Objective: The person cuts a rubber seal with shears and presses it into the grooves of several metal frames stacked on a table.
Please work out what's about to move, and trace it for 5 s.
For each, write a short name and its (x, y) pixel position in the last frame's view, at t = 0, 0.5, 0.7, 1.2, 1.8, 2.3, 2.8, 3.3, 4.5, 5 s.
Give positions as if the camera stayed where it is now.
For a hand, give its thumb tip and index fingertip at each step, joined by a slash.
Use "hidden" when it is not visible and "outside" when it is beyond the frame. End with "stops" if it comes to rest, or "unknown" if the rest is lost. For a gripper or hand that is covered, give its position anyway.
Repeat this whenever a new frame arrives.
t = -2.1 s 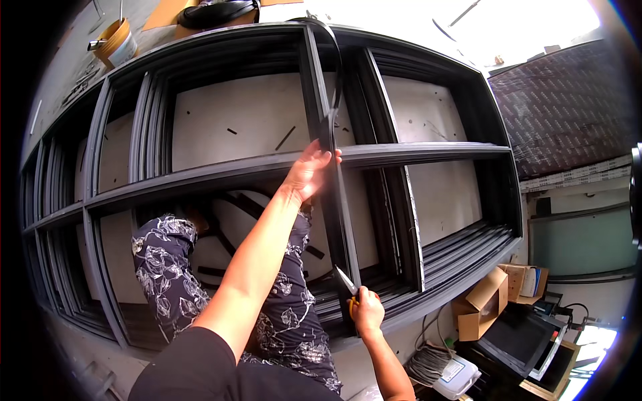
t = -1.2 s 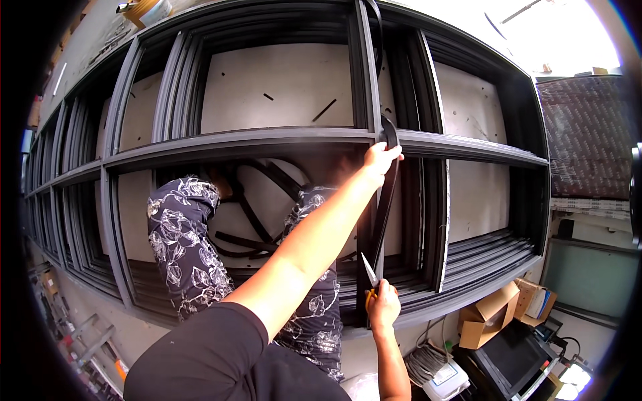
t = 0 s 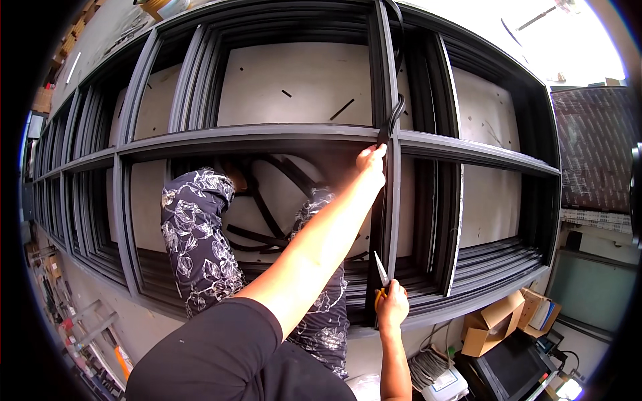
shears with yellow and orange handles: (384, 282) (385, 282) (385, 282) (431, 295) (304, 310) (283, 310) (283, 309) (287, 307) (305, 304) (306, 306)
long black rubber seal strip: (388, 125) (390, 125) (391, 126) (310, 25) (225, 175) (223, 200) (232, 196) (239, 191) (255, 179) (259, 177)
left hand: (385, 144)/(378, 146) (385, 145)/(381, 145) (387, 143)/(385, 144) outside (227, 272)/(232, 259) (227, 292)/(233, 286) (231, 292)/(235, 289) (237, 291)/(241, 287) (265, 262)/(262, 258) (267, 259)/(264, 256)
right hand: (381, 293)/(391, 285) (380, 292)/(394, 283) (384, 292)/(393, 285) (419, 287)/(439, 285) (292, 326)/(296, 303) (270, 328)/(276, 304) (270, 327)/(280, 305) (273, 323)/(282, 305) (292, 321)/(308, 302) (292, 320)/(309, 304)

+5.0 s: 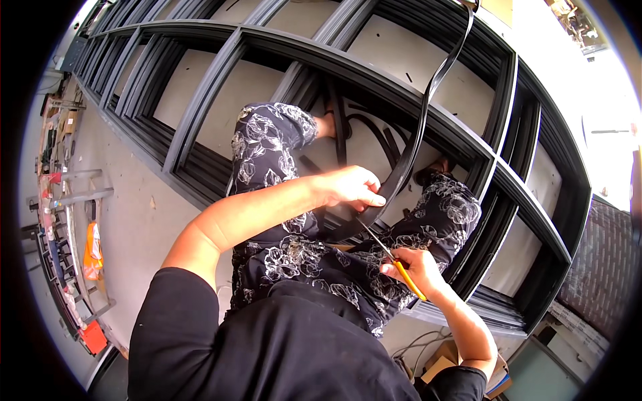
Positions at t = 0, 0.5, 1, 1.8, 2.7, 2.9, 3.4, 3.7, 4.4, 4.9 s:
shears with yellow and orange handles: (395, 262) (462, 263) (484, 272) (447, 272) (417, 288) (417, 287) (413, 284) (406, 291) stops
long black rubber seal strip: (420, 130) (420, 126) (484, 198) (472, 185) (458, 204) (458, 205) (472, 159) (484, 158) (489, 141) (492, 137)
left hand: (384, 202)/(377, 199) (406, 192)/(405, 192) (453, 307)/(453, 311) (449, 238)/(451, 229) (426, 246)/(426, 251) (426, 245)/(425, 249) (458, 191)/(460, 176) (474, 178)/(474, 170) (477, 170)/(477, 168) (481, 171)/(479, 170)
right hand: (379, 271)/(392, 262) (445, 268)/(447, 265) (481, 269)/(470, 263) (431, 275)/(450, 270) (417, 293)/(422, 290) (416, 293)/(422, 290) (412, 293)/(417, 291) (407, 298)/(411, 295) stops

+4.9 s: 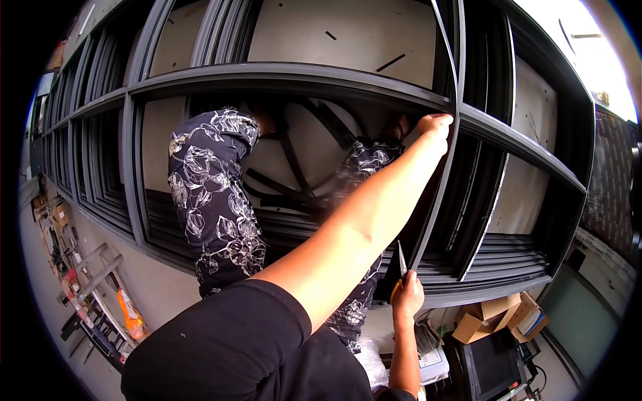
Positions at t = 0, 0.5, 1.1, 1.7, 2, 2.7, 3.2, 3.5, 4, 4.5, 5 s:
shears with yellow and orange handles: (403, 273) (454, 291) (414, 290) (315, 255) (316, 256) (308, 251) (323, 248) (339, 252) (401, 241) (432, 285) (441, 318)
long black rubber seal strip: (452, 75) (448, 123) (273, 50) (274, 102) (256, 99) (263, 111) (275, 102) (289, 97) (296, 157) (425, 144) (443, 160)
left hand: (452, 119)/(449, 118) (434, 65)/(445, 69) (246, 137)/(245, 133) (246, 215)/(238, 214) (240, 213)/(232, 213) (251, 228)/(242, 228) (250, 179)/(273, 184) (293, 175)/(300, 178) (304, 261)/(321, 275) (390, 320)/(398, 327) (463, 209)/(463, 221)
right hand: (403, 282)/(408, 277) (456, 296)/(463, 288) (380, 278)/(399, 265) (295, 265)/(303, 251) (301, 273)/(308, 252) (286, 269)/(307, 245) (300, 268)/(326, 244) (321, 274)/(348, 247) (385, 244)/(382, 237) (427, 294)/(413, 291) (424, 324)/(433, 320)

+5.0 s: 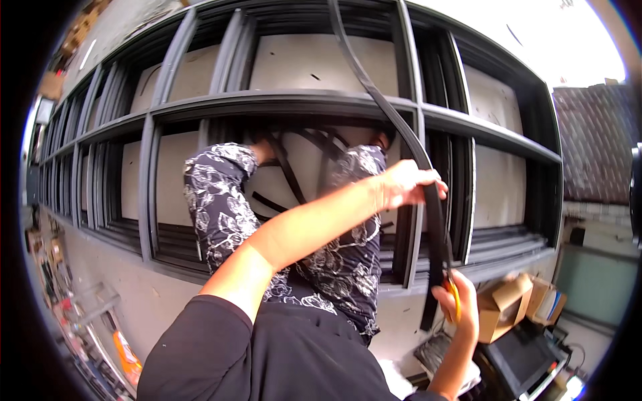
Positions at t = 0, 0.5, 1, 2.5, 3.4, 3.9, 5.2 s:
shears with yellow and orange handles: (450, 284) (414, 258) (412, 257) (410, 263) (463, 243) (341, 236) (321, 221)
long black rubber seal strip: (410, 138) (400, 138) (399, 131) (407, 99) (319, 63) (309, 101) (311, 99)
left hand: (437, 172)/(440, 184) (411, 167)/(397, 158) (413, 149)/(395, 142) (409, 114)/(408, 118) (280, 11)/(298, 12) (266, 204)/(273, 205) (268, 215)/(276, 220)
right hand: (436, 293)/(443, 289) (408, 263)/(417, 256) (408, 261)/(416, 254) (407, 266)/(415, 266) (456, 232)/(463, 232) (325, 248)/(333, 235) (309, 242)/(314, 221)

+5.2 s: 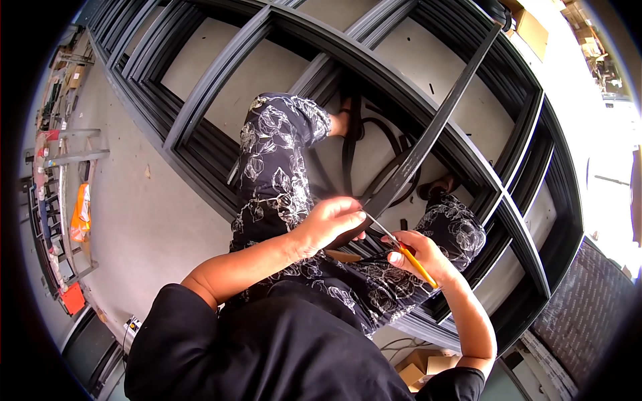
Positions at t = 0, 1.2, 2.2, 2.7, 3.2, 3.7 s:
shears with yellow and orange handles: (400, 247) (428, 288) (420, 290) (417, 333) (391, 324) (403, 324)
long black rubber seal strip: (438, 122) (449, 90) stops
cut length of black rubber seal: hidden (370, 208) (415, 233) (401, 236) (396, 236) (394, 227)
left hand: (363, 214)/(365, 221) (370, 263)/(378, 267) (365, 266)/(371, 276) (378, 213)/(373, 230) (377, 200)/(373, 216) (386, 194)/(386, 212)
right hand: (385, 261)/(388, 238) (412, 297)/(438, 275) (420, 293)/(432, 284) (423, 321)/(417, 326) (394, 319)/(393, 325) (421, 323)/(436, 324)

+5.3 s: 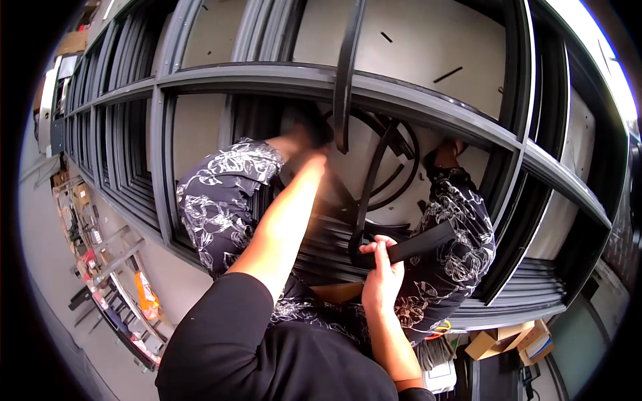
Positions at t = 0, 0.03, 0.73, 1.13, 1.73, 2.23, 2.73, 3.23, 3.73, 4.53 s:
long black rubber seal strip: (345, 65) (345, 65) (345, 65) (345, 65) (345, 65) (345, 65) (345, 65) outside outside outside
cut length of black rubber seal: hidden hidden (331, 161) (335, 186) (143, 226) (376, 197) (391, 207) (396, 211) (388, 214) (434, 149)
left hand: (317, 152)/(319, 155) (317, 151)/(318, 154) (320, 128)/(313, 128) (322, 133)/(312, 129) (64, 194)/(78, 177) (337, 227)/(334, 228) (350, 115)/(330, 108) (276, 79)/(264, 72) (231, 72)/(227, 59) (470, 128)/(469, 115)
right hand: (381, 243)/(378, 237) (378, 243)/(376, 237) (370, 239)/(368, 235) (354, 249)/(352, 243) (373, 223)/(373, 223) (399, 217)/(408, 191) (459, 172)/(437, 178) (455, 170)/(433, 177) (448, 168)/(414, 174) (401, 132)/(393, 121)

